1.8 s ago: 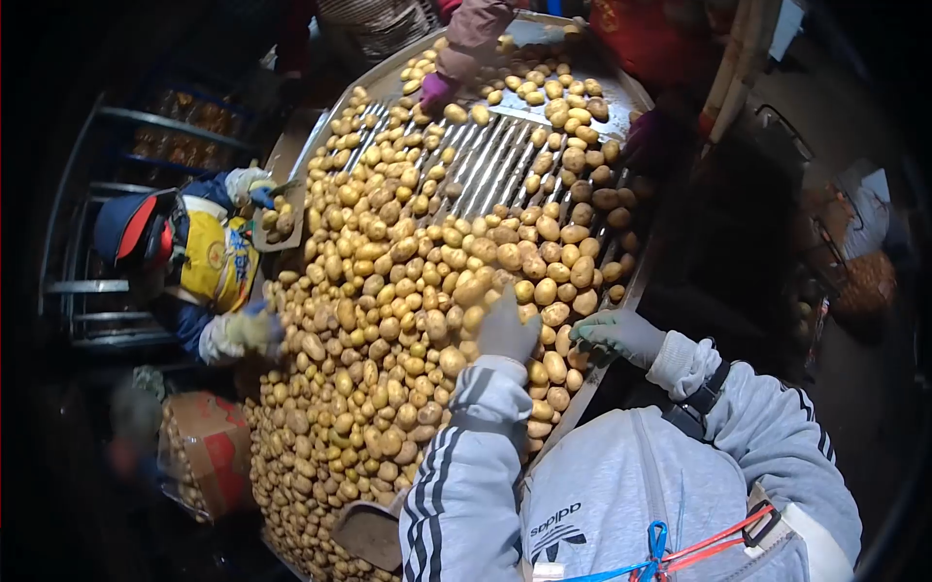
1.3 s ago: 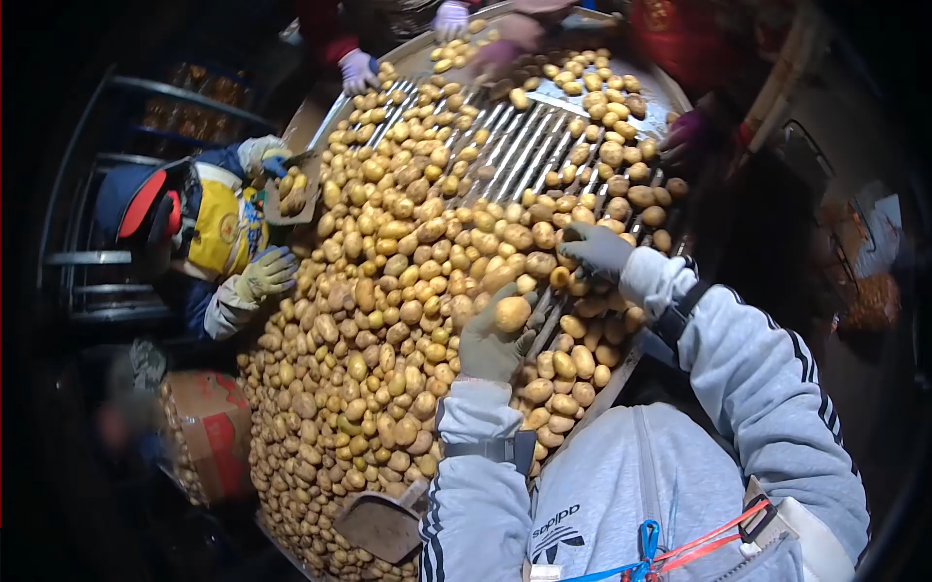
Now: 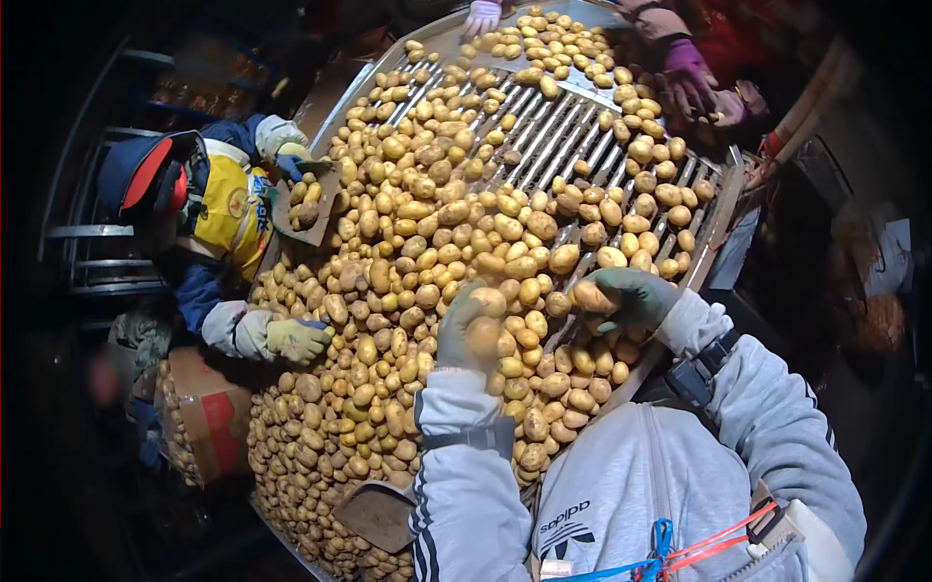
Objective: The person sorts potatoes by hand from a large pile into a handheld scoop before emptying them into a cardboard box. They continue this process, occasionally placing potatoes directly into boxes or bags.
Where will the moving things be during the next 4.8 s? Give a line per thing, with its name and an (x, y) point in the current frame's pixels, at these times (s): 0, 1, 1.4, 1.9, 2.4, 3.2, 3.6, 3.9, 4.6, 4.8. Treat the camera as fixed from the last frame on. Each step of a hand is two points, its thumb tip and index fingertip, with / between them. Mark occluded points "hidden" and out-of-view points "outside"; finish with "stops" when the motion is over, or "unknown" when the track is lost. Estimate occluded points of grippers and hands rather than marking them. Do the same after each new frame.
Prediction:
handful of potatoes: (485, 320) (721, 337) (792, 289) hidden hidden hidden hidden hidden hidden hidden
handful of potatoes: hidden hidden hidden hidden (456, 398) (540, 434) (692, 367) hidden hidden hidden
left hand: (482, 304)/(485, 284) (687, 298)/(697, 285) (573, 353)/(571, 338) (513, 347)/(488, 328) (441, 408)/(441, 381) (487, 421)/(497, 394) (594, 408)/(578, 378) (466, 426)/(428, 419) (484, 437)/(465, 418) (433, 439)/(416, 423)
right hand: (601, 279)/(582, 288) (740, 299)/(701, 311) (814, 274)/(789, 275) (741, 276)/(722, 273) (538, 444)/(526, 420) (546, 408)/(542, 422) (690, 344)/(676, 362) (785, 258)/(776, 244) (543, 267)/(547, 241) (548, 269)/(551, 249)

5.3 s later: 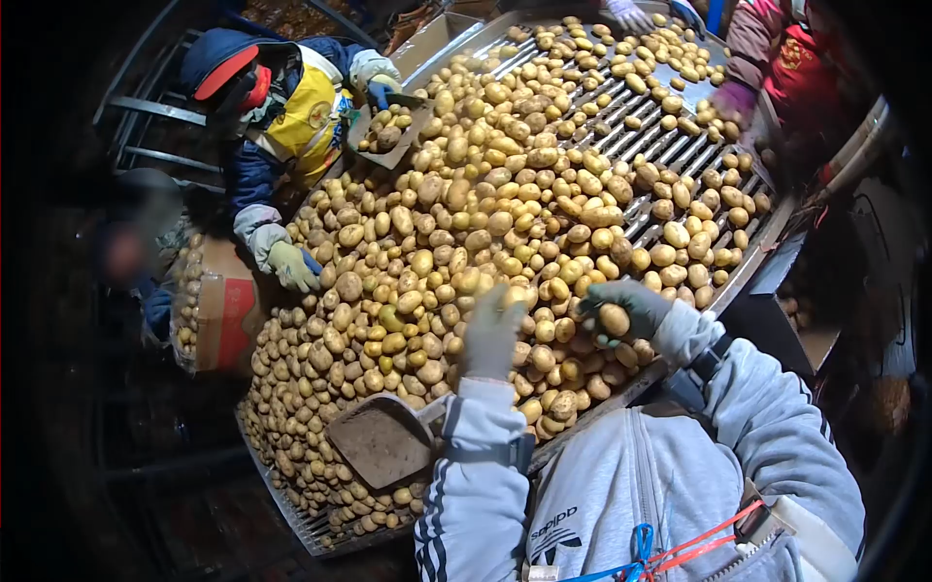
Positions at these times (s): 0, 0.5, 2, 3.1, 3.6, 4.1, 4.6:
handful of potatoes: (613, 319) (741, 288) hidden hidden hidden hidden hidden
oval tan potato: hidden hidden hidden (543, 313) (613, 320) (621, 332) (632, 322)
large yellow potato: hidden hidden hidden hidden (420, 260) (430, 249) (528, 260)
left hand: (520, 307)/(505, 289) (530, 297)/(513, 281) (395, 309)/(392, 305) (445, 298)/(433, 279) (470, 293)/(466, 267) (436, 253)/(428, 237) (514, 254)/(530, 241)
right hand: (595, 282)/(584, 302) (739, 267)/(724, 278) (590, 228)/(590, 222) (541, 303)/(543, 300) (593, 308)/(578, 304) (601, 316)/(584, 311) (609, 288)/(590, 299)

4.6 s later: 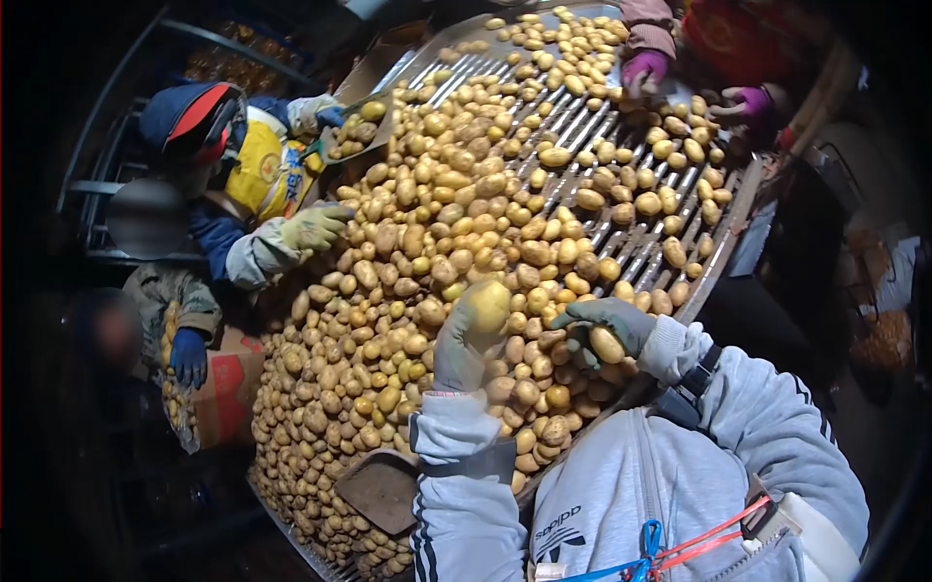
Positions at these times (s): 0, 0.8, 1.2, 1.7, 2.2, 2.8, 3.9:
oval tan potato: (606, 345) (757, 334) (804, 365) (846, 381) hidden hidden hidden
large yellow potato: (488, 307) (755, 296) (816, 333) (861, 357) hidden hidden hidden
left hand: (473, 304)/(488, 284) (657, 322)/(648, 291) (699, 337)/(692, 303) (695, 338)/(692, 305) (692, 339)/(689, 307) (670, 342)/(674, 303) (625, 513)/(623, 494)
right hand: (576, 316)/(560, 329) (757, 274)/(728, 298) (821, 323)/(794, 336) (864, 351)/(851, 355) (841, 393)/(832, 395) (776, 495)/(765, 493) (761, 487)/(746, 492)

